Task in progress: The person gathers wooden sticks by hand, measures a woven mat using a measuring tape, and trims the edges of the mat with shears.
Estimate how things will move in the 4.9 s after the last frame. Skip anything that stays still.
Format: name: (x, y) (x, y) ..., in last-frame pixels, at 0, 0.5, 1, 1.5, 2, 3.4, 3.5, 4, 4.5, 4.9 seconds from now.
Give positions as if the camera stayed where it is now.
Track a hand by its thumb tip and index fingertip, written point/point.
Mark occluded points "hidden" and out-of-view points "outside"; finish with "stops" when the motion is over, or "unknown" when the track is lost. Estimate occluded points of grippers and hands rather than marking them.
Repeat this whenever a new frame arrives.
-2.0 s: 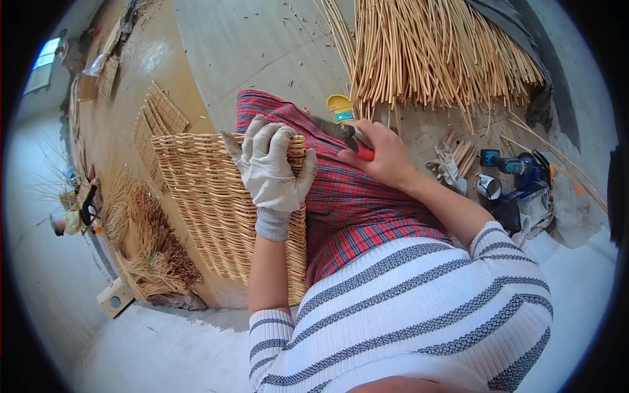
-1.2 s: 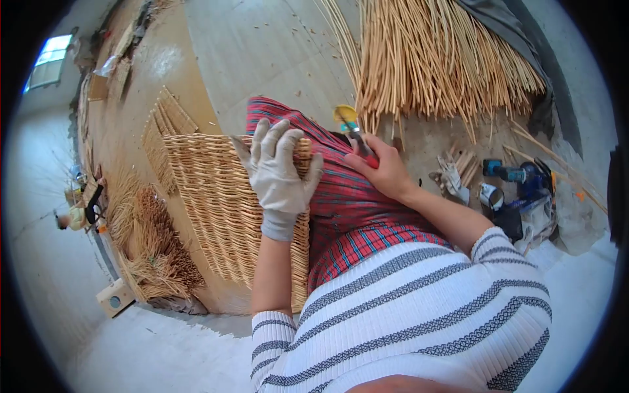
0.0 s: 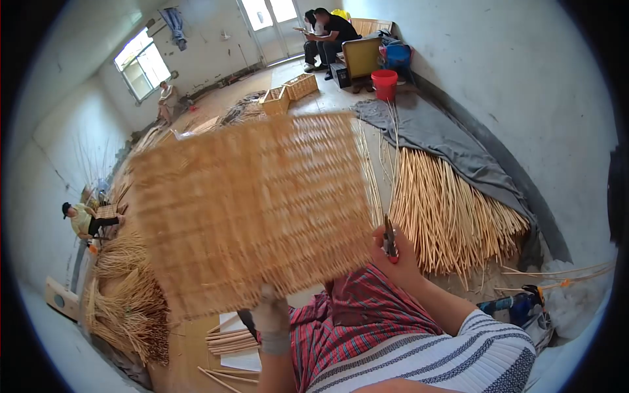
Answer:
woven wicker mat: (254, 208) (310, 248) (290, 269) (283, 293) (283, 301) (300, 297) stops
red-handled shears: (390, 242) (375, 251) (376, 251) (340, 268) (370, 285) (395, 268) (392, 267) (389, 266) (398, 274) (402, 295)
left hand: (271, 284)/(258, 272) (300, 318)/(285, 295) (195, 311)/(184, 307) (252, 299)/(226, 286) (245, 261)/(230, 263) (359, 274)/(357, 270) (358, 273)/(356, 270) (358, 273)/(357, 270) (358, 274)/(357, 270) (357, 279)/(360, 270)
right hand: (369, 250)/(376, 239) (376, 262)/(383, 245) (372, 258)/(379, 244) (330, 277)/(334, 259) (363, 295)/(364, 287) (408, 263)/(401, 249) (406, 258)/(398, 247) (402, 253)/(392, 248) (406, 270)/(405, 259) (403, 305)/(401, 301)

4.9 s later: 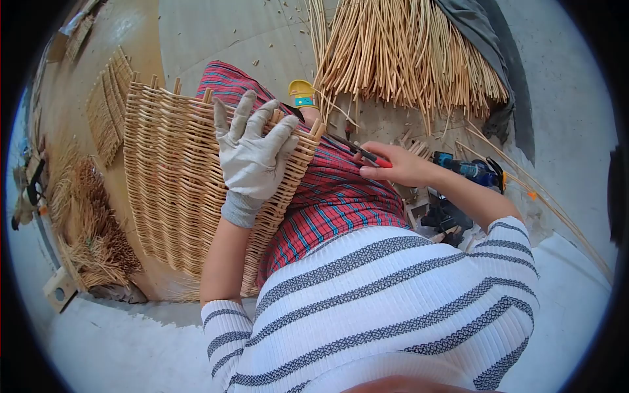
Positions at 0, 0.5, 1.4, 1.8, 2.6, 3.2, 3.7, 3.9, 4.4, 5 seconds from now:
woven wicker mat: (204, 184) (200, 181) (223, 168) (220, 165) (211, 157) (193, 163) (183, 170) (182, 169) (178, 175) (197, 181)
red-handled shears: (362, 152) (351, 149) (354, 143) (332, 135) (292, 106) (258, 90) (243, 67) (224, 69) (213, 55) (199, 54)
left hand: (290, 136)/(293, 119) (292, 134)/(293, 120) (278, 125)/(271, 91) (244, 126)/(226, 102) (222, 129)/(198, 113) (223, 128)/(201, 112) (219, 130)/(205, 115) (222, 130)/(210, 115) (218, 129)/(209, 116) (226, 127)/(222, 116)
right hand: (363, 171)/(359, 159) (344, 167)/(344, 150) (349, 162)/(347, 132) (336, 142)/(334, 125) (295, 122)/(295, 106) (258, 110)/(254, 84) (238, 87)/(246, 70) (226, 85)/(224, 62) (209, 73)/(221, 61) (207, 68)/(222, 56)

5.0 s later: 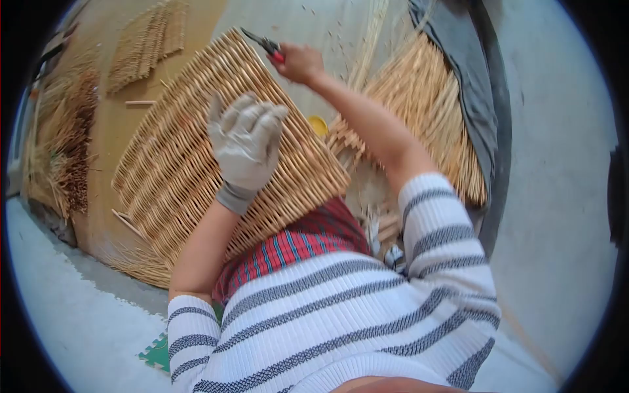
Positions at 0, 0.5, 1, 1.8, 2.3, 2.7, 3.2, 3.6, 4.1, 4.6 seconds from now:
woven wicker mat: (224, 152) (218, 150) (219, 141) (194, 137) (183, 172) (52, 160) (189, 164) (209, 139) (213, 127) (211, 128)
red-handled shears: (267, 47) (326, 129) (319, 146) (315, 156) (299, 158) (306, 145) (331, 143) (322, 138) (309, 132) (309, 132)
left hand: (276, 122)/(282, 111) (327, 157)/(327, 121) (312, 132)/(310, 105) (289, 114)/(289, 78) (114, 112)/(110, 121) (38, 215)/(19, 201) (297, 164)/(290, 134) (307, 117)/(296, 78) (297, 116)/(292, 90) (295, 116)/(291, 92)
right hand: (267, 63)/(282, 61) (316, 145)/(318, 140) (308, 159)/(325, 144) (303, 169)/(309, 159) (286, 170)/(302, 163) (290, 164)/(300, 165) (315, 161)/(317, 165) (315, 154)/(325, 150) (302, 148)/(318, 131) (302, 150)/(315, 130)

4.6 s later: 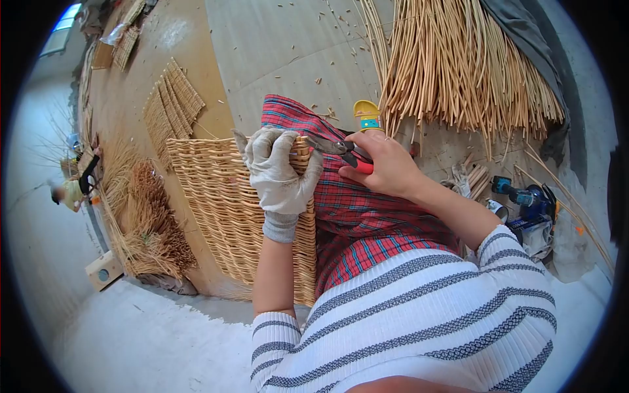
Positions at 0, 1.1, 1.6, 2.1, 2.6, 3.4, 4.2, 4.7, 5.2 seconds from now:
woven wicker mat: (246, 212) (250, 224) (266, 200) (267, 206) (266, 206) (265, 205) (263, 209) stops
left hand: (316, 153)/(296, 136) (329, 229)/(291, 207) (333, 220)/(303, 202) (337, 223)/(301, 199) unknown
right hand: (344, 174)/(350, 144) (408, 170)/(410, 156) (472, 236)/(437, 201) (510, 392)/(491, 369) (484, 381)/(475, 339) (395, 381)/(414, 369) (356, 199)/(358, 190) outside outside

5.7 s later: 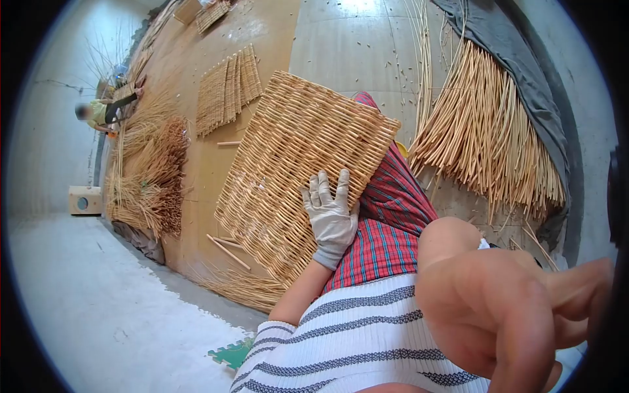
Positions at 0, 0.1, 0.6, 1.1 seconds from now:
right hand: (512, 391)/(534, 363) (513, 390)/(536, 364) (533, 372)/(553, 346) (544, 370)/(564, 346)

